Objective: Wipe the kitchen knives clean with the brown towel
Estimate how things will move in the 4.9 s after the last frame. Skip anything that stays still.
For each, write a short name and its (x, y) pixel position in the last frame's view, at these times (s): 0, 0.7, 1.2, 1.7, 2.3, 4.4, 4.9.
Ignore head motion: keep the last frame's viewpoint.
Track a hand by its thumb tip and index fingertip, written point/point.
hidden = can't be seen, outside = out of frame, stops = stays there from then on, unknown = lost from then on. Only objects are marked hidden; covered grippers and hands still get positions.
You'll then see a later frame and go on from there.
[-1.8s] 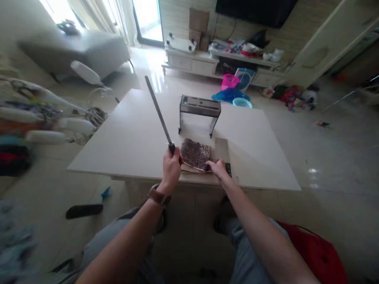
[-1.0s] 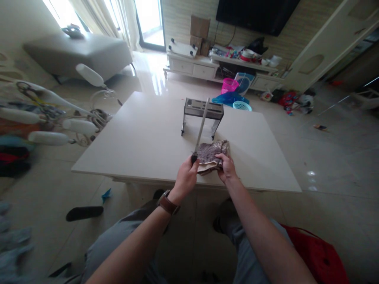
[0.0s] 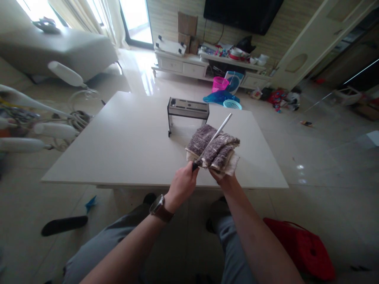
black-handled sharpening steel: (209, 145) (206, 160) (192, 128) (195, 124) (176, 120) (198, 139) (204, 136)
brown patterned towel: (214, 143) (223, 141) (220, 145) (200, 153) (189, 157) hidden (215, 146)
left hand: (197, 168)/(197, 170) (197, 170)/(195, 173) (194, 156)/(189, 164) (199, 157)/(192, 154) (185, 150)/(184, 151) (190, 156)/(190, 169) (194, 158)/(195, 168)

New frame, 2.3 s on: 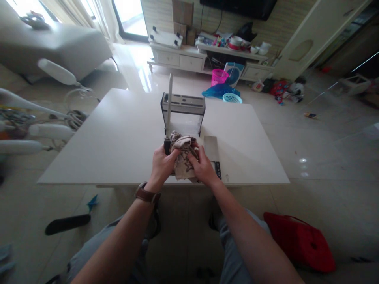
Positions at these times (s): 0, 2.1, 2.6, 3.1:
black-handled sharpening steel: (169, 117) (193, 137) (199, 133) (222, 130)
brown patterned towel: (184, 155) hidden (211, 144) (206, 147)
left hand: (179, 149)/(179, 149) (185, 155)/(185, 168) (189, 157)/(191, 167) (193, 166)/(194, 171)

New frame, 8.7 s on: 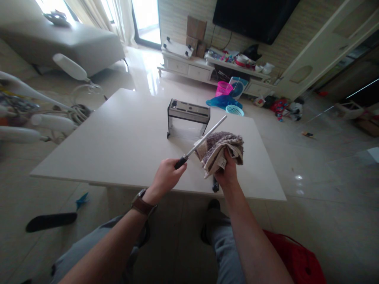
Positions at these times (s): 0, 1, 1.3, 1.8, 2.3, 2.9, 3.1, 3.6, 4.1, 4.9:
black-handled sharpening steel: (198, 144) (225, 138) (224, 138) (229, 138) (201, 160) (197, 142) (219, 134) (222, 136) (199, 163) (200, 163)
brown patterned towel: (221, 151) (205, 154) (204, 154) (207, 154) (232, 151) (220, 150) (203, 154) (204, 155) (215, 153) (217, 152)
left hand: (186, 164)/(179, 175) (188, 172)/(188, 174) (189, 173)/(189, 174) (188, 171)/(189, 173) (181, 169)/(179, 173) (189, 169)/(180, 174) (194, 178)/(188, 180) (198, 177)/(199, 176) (191, 177)/(184, 181) (188, 173)/(187, 176)
right hand: (224, 149)/(219, 149) (197, 160)/(203, 154) (197, 159)/(201, 154) (200, 157)/(204, 153) (230, 148)/(228, 146) (217, 150)/(218, 148) (199, 159)/(203, 155) (195, 159)/(202, 153) (211, 152)/(214, 151) (211, 152)/(216, 150)

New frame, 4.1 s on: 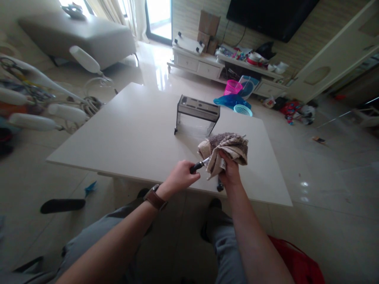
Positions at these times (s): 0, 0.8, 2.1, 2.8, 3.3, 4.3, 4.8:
black-handled sharpening steel: (207, 161) (207, 161) (204, 158) (200, 135) (236, 139) (207, 148) (232, 143)
brown patterned towel: (224, 152) (226, 151) (224, 153) (242, 153) (217, 153) hidden (214, 153)
left hand: (198, 175)/(191, 178) (194, 170)/(193, 173) (197, 162)/(194, 165) (185, 150)/(182, 161) (203, 165)/(201, 176) (194, 162)/(189, 169) (197, 166)/(197, 168)
right hand: (219, 151)/(223, 150) (220, 151)/(224, 150) (216, 152)/(220, 150) (245, 149)/(243, 147) (212, 153)/(215, 152) unknown

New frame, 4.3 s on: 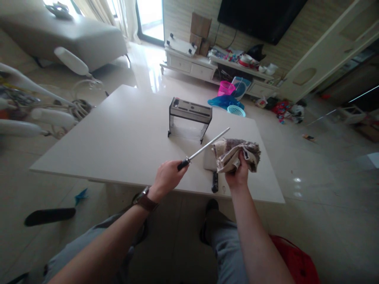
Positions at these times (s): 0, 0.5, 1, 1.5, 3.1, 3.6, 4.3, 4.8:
black-handled sharpening steel: (200, 151) (225, 144) (226, 150) (223, 150) hidden (234, 162) (237, 162) (195, 176)
brown patterned towel: hidden (207, 156) (207, 160) hidden (211, 173) (211, 176) (212, 173) (218, 171)
left hand: (187, 165)/(183, 172) (190, 169)/(190, 170) stops

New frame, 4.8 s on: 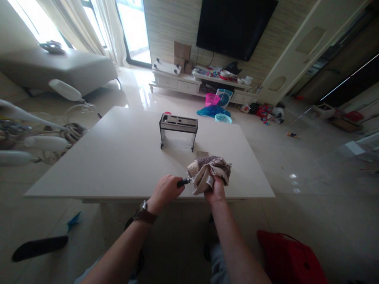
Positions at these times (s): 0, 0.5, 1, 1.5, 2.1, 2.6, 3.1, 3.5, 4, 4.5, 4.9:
brown patterned towel: (209, 173) (212, 173) (213, 173) (209, 174) (207, 175) (206, 175) (206, 175) (206, 176) (205, 177) (212, 174) (224, 170)
left hand: (181, 185)/(181, 187) (180, 184)/(178, 188) (180, 185)/(179, 188) (182, 185)/(181, 189) (183, 186)/(182, 189) (184, 186)/(183, 189) (184, 186)/(183, 189) (186, 186)/(187, 184) (186, 187)/(186, 187) (179, 184)/(178, 185) (173, 180)/(171, 185)
right hand: (210, 170)/(208, 170) (213, 168)/(211, 168) (214, 168)/(211, 168) (210, 169)/(208, 170) (207, 171)/(205, 170) (207, 170)/(205, 170) (206, 171)/(204, 171) (206, 171)/(204, 172) (205, 172)/(203, 173) (212, 170)/(210, 169) (223, 166)/(221, 165)

